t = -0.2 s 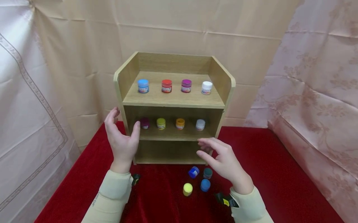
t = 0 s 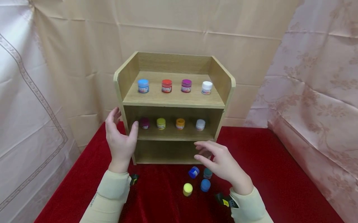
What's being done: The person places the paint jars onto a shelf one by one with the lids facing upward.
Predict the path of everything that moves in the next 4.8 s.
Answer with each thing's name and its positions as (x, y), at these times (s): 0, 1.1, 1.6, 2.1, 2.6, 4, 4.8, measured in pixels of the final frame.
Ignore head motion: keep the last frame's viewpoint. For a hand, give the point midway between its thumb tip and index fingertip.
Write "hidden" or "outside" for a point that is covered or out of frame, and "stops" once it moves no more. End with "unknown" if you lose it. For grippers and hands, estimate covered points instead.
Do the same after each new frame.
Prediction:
yellow paint jar: (187, 189) (187, 189) (187, 189) (188, 189) (188, 190) (188, 188) (183, 178)
right hand: (195, 152) (186, 184) (186, 190) (187, 189) (186, 184) (186, 191) (182, 178)

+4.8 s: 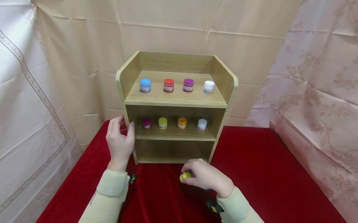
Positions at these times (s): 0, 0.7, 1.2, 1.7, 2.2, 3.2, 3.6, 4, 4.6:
yellow paint jar: (185, 178) (183, 164) (183, 155) (168, 151) (159, 155) (147, 150) stops
right hand: (183, 178) (183, 164) (182, 157) (168, 150) (159, 153) (148, 150) (147, 150) (146, 149) (151, 147)

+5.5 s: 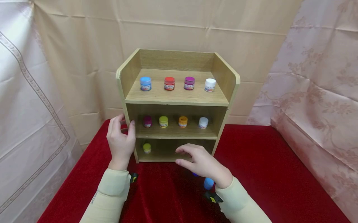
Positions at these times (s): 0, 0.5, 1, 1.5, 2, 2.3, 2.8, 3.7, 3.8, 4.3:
right hand: (177, 157) (195, 155) (201, 158) (201, 164) (203, 179) (206, 183) (207, 184) (206, 181) (206, 182) (207, 184)

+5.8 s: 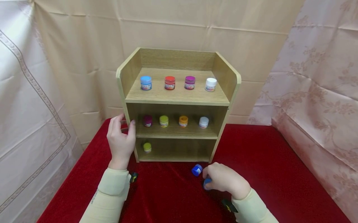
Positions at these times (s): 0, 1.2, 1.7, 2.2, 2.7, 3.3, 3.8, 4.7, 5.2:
light blue paint jar: (208, 184) (205, 175) (202, 164) (195, 160) (181, 153) (171, 148) (167, 146) (160, 146) (160, 146)
right hand: (206, 185) (203, 176) (202, 165) (194, 161) (181, 152) (171, 147) (165, 146) (159, 145) (159, 145)

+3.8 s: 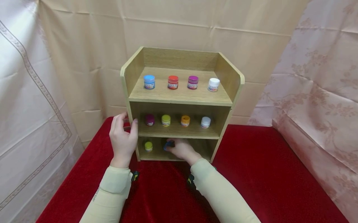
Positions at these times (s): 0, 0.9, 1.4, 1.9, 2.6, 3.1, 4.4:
right hand: (167, 145) (160, 144) (160, 144) (164, 143) (175, 152) (194, 151) (201, 163)

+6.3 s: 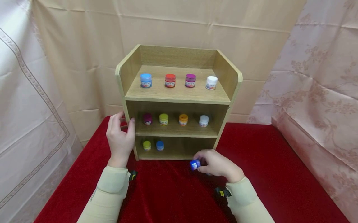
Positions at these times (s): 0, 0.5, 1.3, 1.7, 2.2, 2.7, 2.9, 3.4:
dark blue paint jar: (195, 164) (193, 164) (191, 171) stops
right hand: (196, 165) (194, 165) (191, 171) (191, 171) (190, 160) (191, 156) (190, 158) (187, 166)

